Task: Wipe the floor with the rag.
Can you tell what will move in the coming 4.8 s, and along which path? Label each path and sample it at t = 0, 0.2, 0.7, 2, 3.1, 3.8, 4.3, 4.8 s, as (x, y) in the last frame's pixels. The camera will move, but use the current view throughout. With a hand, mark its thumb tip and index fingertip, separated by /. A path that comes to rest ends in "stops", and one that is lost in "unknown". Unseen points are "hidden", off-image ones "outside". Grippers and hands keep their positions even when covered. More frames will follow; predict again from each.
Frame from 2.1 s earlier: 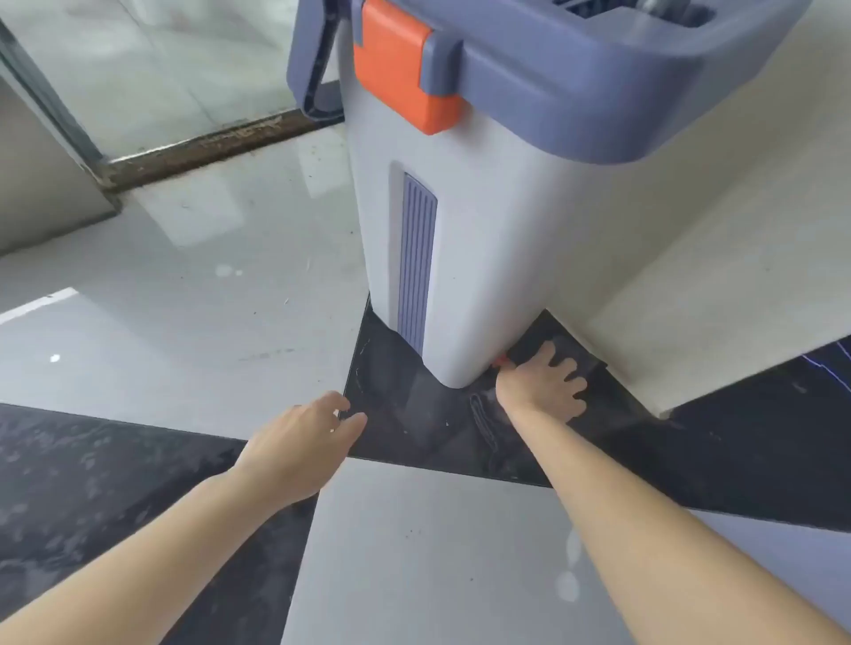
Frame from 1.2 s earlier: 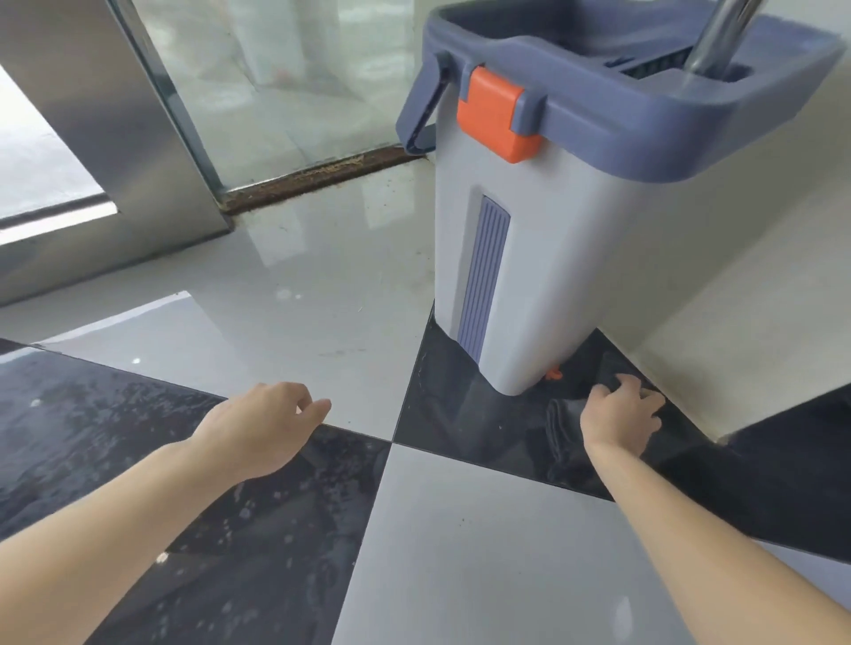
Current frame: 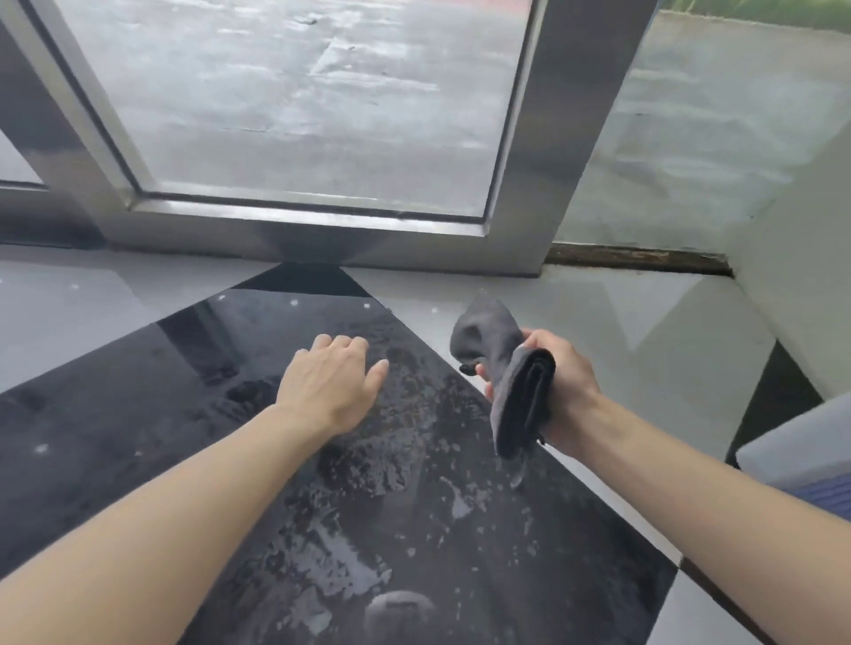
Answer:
dark gray folded rag: (507, 372) (413, 307) (366, 269) (317, 280) (287, 282) (260, 315) (230, 291) (222, 334)
left hand: (382, 353)/(361, 347) (323, 332)/(311, 336) (287, 237)/(309, 274) (252, 342)/(234, 337) (208, 381)/(186, 385) (169, 405)/(137, 397) (156, 423)/(111, 415) (127, 440)/(68, 439)
right hand: (516, 353)/(497, 348) (432, 305)/(409, 299) (390, 244)/(381, 253) (329, 302)/(315, 280) (303, 302)/(282, 282) (287, 344)/(260, 322) (249, 311)/(227, 290) (262, 369)/(228, 346)

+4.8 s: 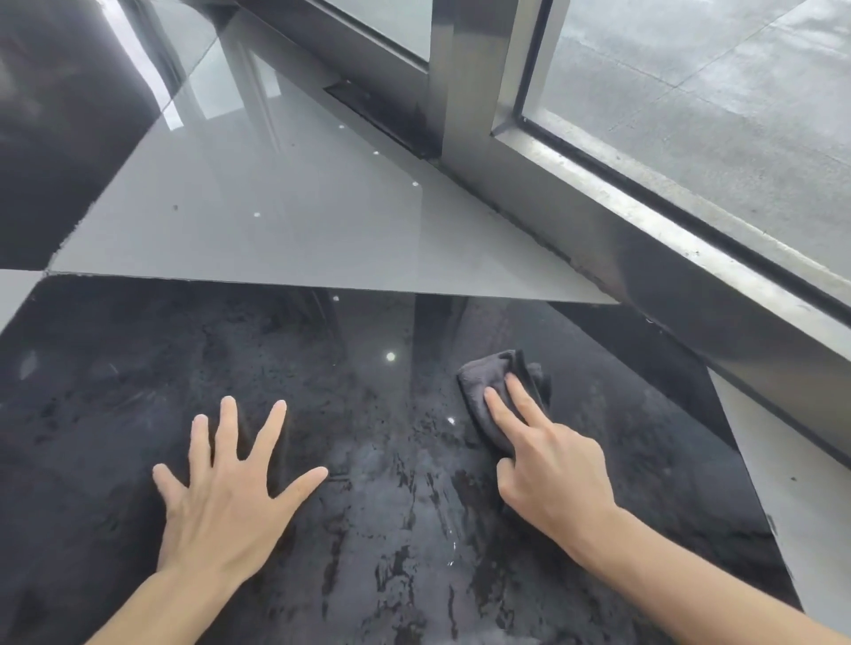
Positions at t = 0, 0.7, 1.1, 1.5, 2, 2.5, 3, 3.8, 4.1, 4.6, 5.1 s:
dark gray folded rag: (501, 394) (451, 382) (422, 386) (407, 317) (378, 400) (346, 316) (289, 413) (247, 351) (226, 391) (215, 300) (180, 408)
left hand: (317, 469)/(275, 399) (318, 462)/(277, 392) (283, 458)/(230, 386) (285, 457)/(232, 387) (251, 457)/(188, 379) (251, 458)/(201, 388) (171, 458)/(91, 391) (177, 455)/(103, 395) (146, 441)/(66, 377) (144, 437)/(63, 387) (45, 459)/(25, 416)
right hand: (510, 461)/(487, 390) (453, 438)/(436, 369) (427, 436)/(406, 370) (405, 357)/(395, 301) (381, 459)/(358, 386) (342, 360)/(333, 301) (296, 478)/(270, 402) (253, 404)/(231, 344) (237, 451)/(209, 384) (215, 342)/(203, 292) (189, 468)/(157, 400)

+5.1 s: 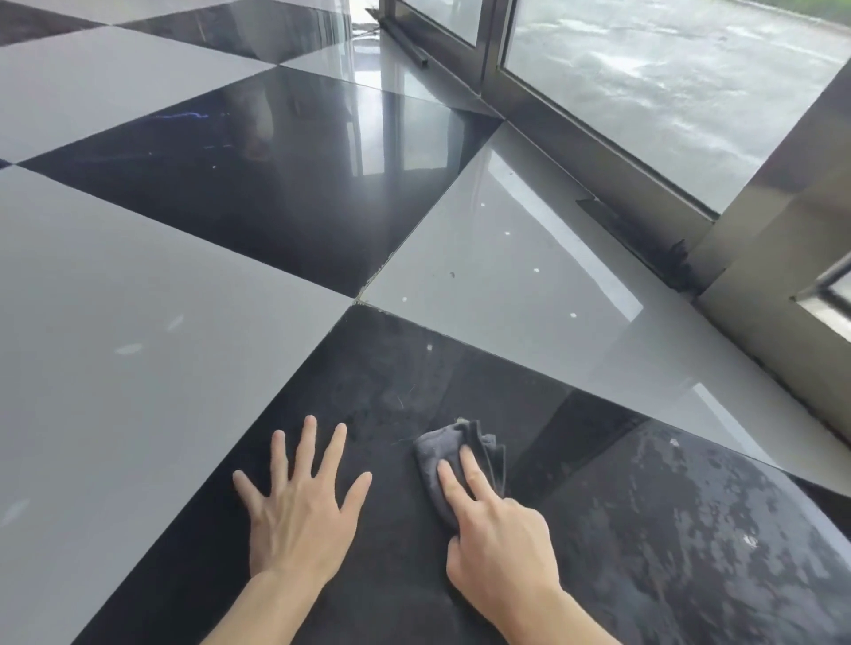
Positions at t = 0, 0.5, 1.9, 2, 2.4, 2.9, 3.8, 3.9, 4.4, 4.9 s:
dark gray folded rag: (459, 464) (440, 352) (398, 358) (397, 375) (381, 357) (354, 334) (350, 414) (342, 391) (308, 396) (273, 522)
left hand: (366, 472)/(337, 420) (362, 456)/(333, 411) (315, 455)/(289, 425) (313, 455)/(290, 426) (311, 456)/(289, 429) (310, 451)/(287, 419) (225, 518)/(217, 474) (225, 517)/(215, 473) (228, 523)/(213, 481) (167, 575)/(165, 530)
right hand: (457, 527)/(440, 449) (438, 391)/(425, 346) (405, 401)/(384, 351) (406, 423)/(383, 370) (386, 400)/(367, 353) (355, 375)/(347, 337) (354, 467)/(335, 408) (345, 439)/(328, 384) (319, 439)/(294, 393) (277, 594)/(249, 516)

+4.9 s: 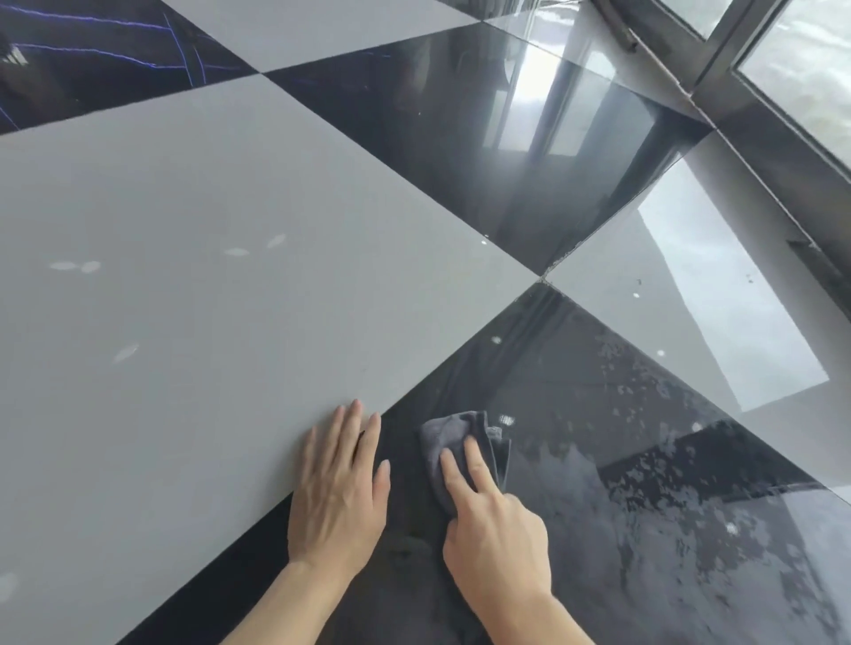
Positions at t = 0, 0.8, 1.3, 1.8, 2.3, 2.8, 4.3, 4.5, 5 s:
dark gray folded rag: (463, 453) (452, 383) (405, 497) (442, 403) (362, 510) (365, 636) (490, 469) (506, 488) (544, 594)
left hand: (381, 462)/(369, 424) (372, 465)/(367, 423) (336, 520)/(327, 464) (325, 514)/(318, 459) (282, 552)/(283, 500) (289, 595)/(280, 535) (433, 580)/(436, 532) (413, 566)/(430, 530) (454, 557)/(468, 531)
right hand: (457, 513)/(443, 440) (456, 429)/(435, 374) (402, 568)/(386, 486) (445, 451)/(426, 394) (362, 582)/(344, 499) outside/(347, 621) (479, 528)/(476, 456) (497, 552)/(492, 470) outside/(525, 640)

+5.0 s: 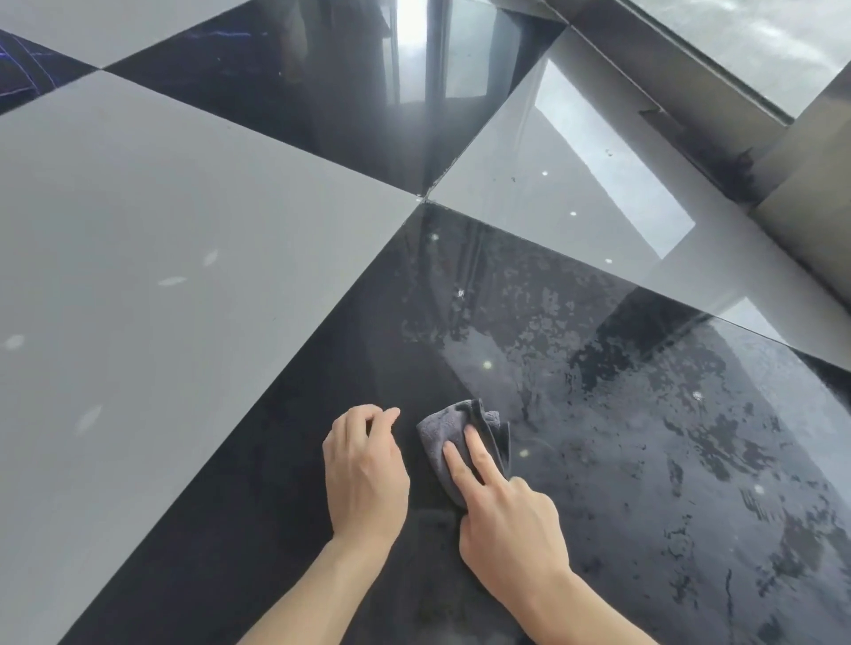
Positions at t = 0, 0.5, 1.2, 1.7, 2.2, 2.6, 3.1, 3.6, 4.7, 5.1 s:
dark gray folded rag: (463, 444) (426, 323) (514, 443) (498, 332) (543, 426) (544, 411) (550, 345) (603, 502) (658, 493) (669, 478)
left hand: (383, 441)/(391, 418) (393, 445)/(395, 411) (433, 425)/(425, 388) (454, 437)/(443, 397) (488, 431)/(480, 390) (492, 452)/(484, 415) (491, 459)/(489, 421) (549, 479)/(552, 441) (553, 504)/(540, 463) (582, 519)/(568, 487)
right hand: (482, 568)/(454, 482) (421, 368)/(413, 316) (526, 549)/(503, 464) (492, 372)/(486, 325) (543, 489)/(528, 417) (538, 464)/(530, 398) (542, 389)/(537, 336) (591, 575)/(579, 485) (652, 551)/(643, 468) (660, 531)/(656, 453)

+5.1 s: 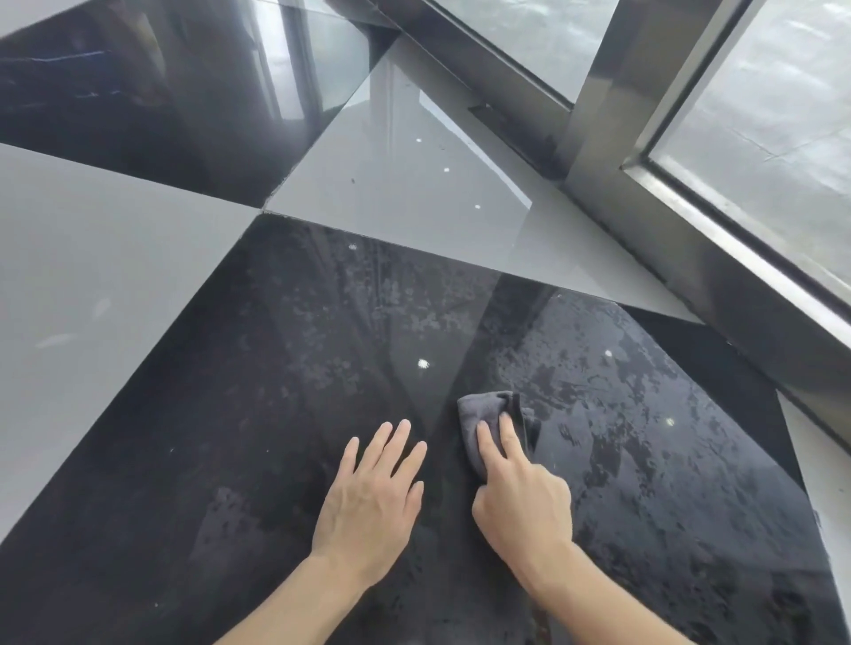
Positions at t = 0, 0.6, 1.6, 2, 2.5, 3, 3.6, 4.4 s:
dark gray folded rag: (495, 430) (518, 405) (558, 372) (599, 473) (604, 436) (612, 396) (664, 484) (694, 449)
left hand: (415, 485)/(414, 460) (436, 462)/(435, 416) (486, 490)/(484, 438) (509, 488)/(509, 447) (524, 481)/(526, 442) (512, 489)/(517, 449) (574, 493)/(552, 465) (577, 504)/(546, 473)
right hand: (491, 478)/(483, 410) (522, 453)/(502, 392) (555, 414)/(544, 359) (601, 537)/(585, 458) (608, 495)/(590, 425) (615, 448)/(597, 389) (676, 554)/(647, 473) (697, 508)/(675, 438)

